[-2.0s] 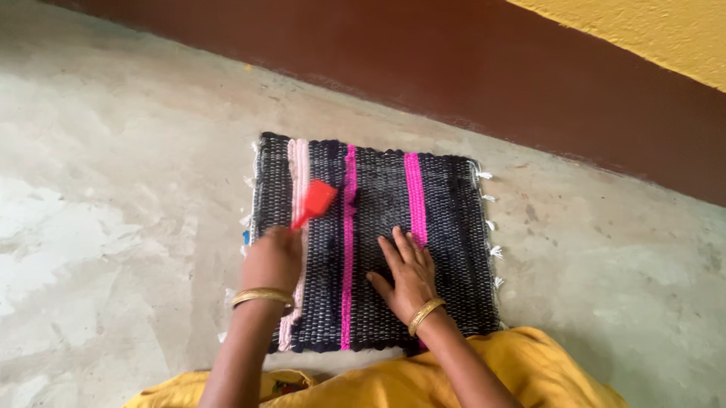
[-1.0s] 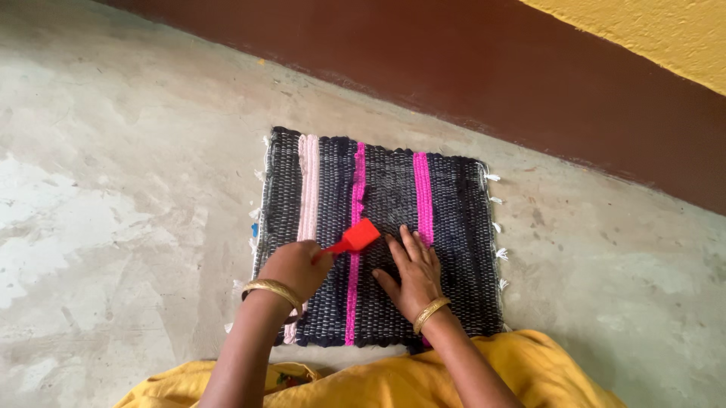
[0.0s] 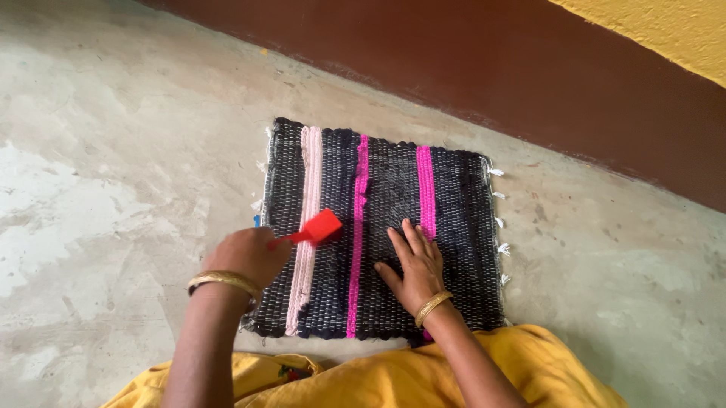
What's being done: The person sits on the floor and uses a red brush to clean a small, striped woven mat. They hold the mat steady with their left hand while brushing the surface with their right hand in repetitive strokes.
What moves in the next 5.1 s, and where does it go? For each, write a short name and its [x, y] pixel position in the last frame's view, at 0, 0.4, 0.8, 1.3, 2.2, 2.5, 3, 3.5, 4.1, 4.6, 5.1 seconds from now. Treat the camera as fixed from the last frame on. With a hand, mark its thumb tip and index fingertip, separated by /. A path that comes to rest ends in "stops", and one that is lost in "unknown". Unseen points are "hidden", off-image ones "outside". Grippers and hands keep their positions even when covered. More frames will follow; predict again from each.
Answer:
red plastic brush: [297, 237] [297, 231] [332, 257] [310, 263] [298, 280] [307, 276] [324, 285] [317, 301] [280, 235] [266, 199] [262, 189]
left hand: [288, 241]/[276, 264] [286, 234]/[277, 253] [316, 255]/[304, 271] [295, 263]/[280, 285] [289, 278]/[261, 299] [297, 276]/[269, 296] [316, 284]/[281, 303] [305, 290]/[270, 308] [272, 241]/[260, 261] [259, 210]/[252, 230] [260, 202]/[255, 219]

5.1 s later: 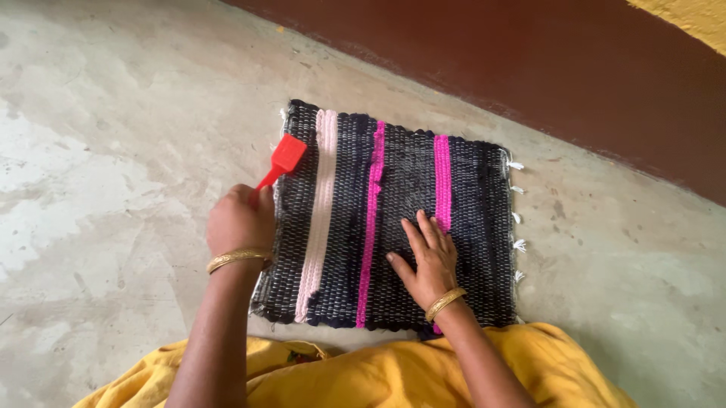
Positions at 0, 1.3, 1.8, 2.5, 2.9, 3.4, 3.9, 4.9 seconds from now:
red plastic brush: [272, 176] [253, 192] [306, 222] [262, 247] [303, 270] [292, 193] [365, 202] [412, 195]
left hand: [271, 189]/[264, 206] [249, 201]/[236, 226] [287, 231]/[274, 245] [246, 253]/[225, 270] [281, 266]/[251, 285] [270, 210]/[271, 223] [373, 222]/[376, 222] [366, 258]/[354, 206]
right hand: [390, 253]/[406, 219] [389, 254]/[405, 219] [387, 254]/[403, 219] [388, 253]/[404, 218] [390, 253]/[406, 218] [389, 254]/[406, 220] [394, 241]/[407, 217] [419, 230]/[420, 220]

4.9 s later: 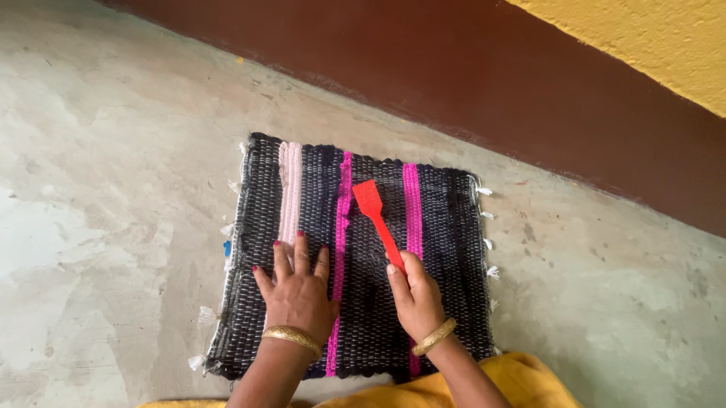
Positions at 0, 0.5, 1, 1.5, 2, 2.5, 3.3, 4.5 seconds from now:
red plastic brush: [382, 230] [399, 221] [410, 212] [415, 216] [378, 231] [388, 263] [394, 263] [441, 285]
right hand: [391, 266]/[392, 255] [407, 253]/[411, 239] [415, 236]/[424, 210] [423, 242]/[423, 218] [392, 259]/[389, 236] [398, 292]/[396, 266] [406, 291]/[401, 268] [450, 313]/[448, 287]

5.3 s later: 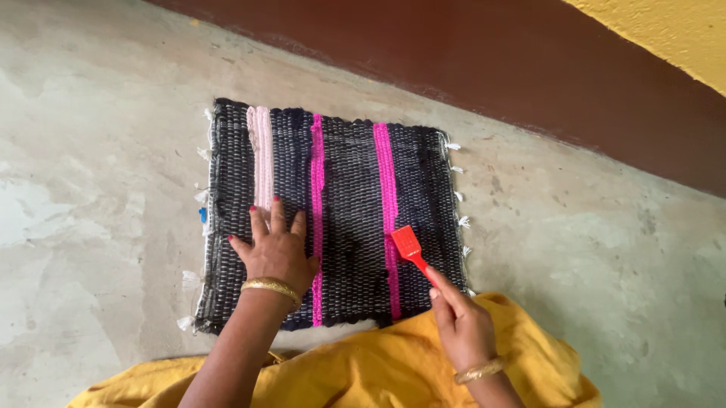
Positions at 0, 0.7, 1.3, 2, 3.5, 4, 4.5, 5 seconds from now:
red plastic brush: [424, 267] [391, 300] [429, 290] [389, 325] [436, 168] [451, 172] [427, 211] [449, 211]
left hand: [319, 262]/[300, 210] [320, 260]/[302, 209] [316, 261]/[301, 208] [319, 258]/[303, 206] [333, 273]/[320, 221] stops
right hand: [432, 291]/[431, 267] [414, 329]/[402, 304] [445, 314]/[438, 289] [417, 365]/[407, 339] [435, 188]/[438, 169] [451, 189]/[452, 168] [442, 228]/[440, 207] [455, 234]/[452, 213]

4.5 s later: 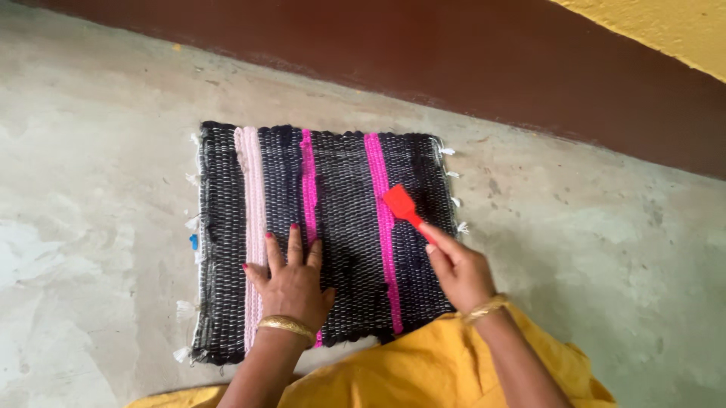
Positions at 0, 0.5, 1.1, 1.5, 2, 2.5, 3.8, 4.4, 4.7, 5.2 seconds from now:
red plastic brush: [420, 226] [442, 223] [464, 232] [468, 239] [459, 252] [436, 288] [454, 303] [460, 310] [493, 269] [384, 267]
left hand: [331, 294]/[315, 239] [327, 294]/[311, 239] [327, 292]/[310, 237] [326, 291]/[310, 237] [327, 291]/[311, 235] [326, 289]/[310, 234] [326, 288]/[309, 234] [322, 289]/[307, 233] [319, 287]/[305, 233] [306, 269]/[284, 222]
right hand: [436, 242]/[433, 221] [450, 246]/[446, 225] [469, 258]/[466, 235] [477, 262]/[476, 245] [477, 281]/[472, 267] [469, 308]/[462, 295] [490, 323]/[478, 306] [495, 327]/[486, 314] [524, 299]/[518, 281] [401, 292]/[401, 282]

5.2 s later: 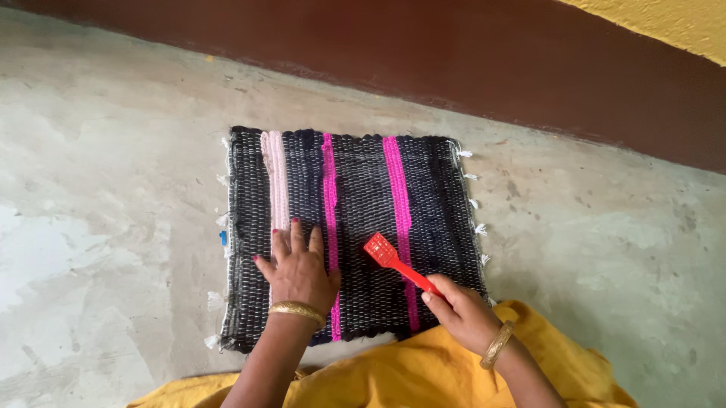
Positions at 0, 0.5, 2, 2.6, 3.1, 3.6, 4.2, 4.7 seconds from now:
red plastic brush: [408, 272] [422, 251] [398, 264] [406, 275] [405, 293] [406, 309] [406, 319] [406, 325]
right hand: [425, 297]/[425, 288] [438, 275]/[434, 266] [415, 283]/[417, 282] [423, 297]/[423, 297] [426, 314]/[426, 307] [425, 328]/[426, 325] [428, 337]/[428, 331] [433, 343]/[428, 336]

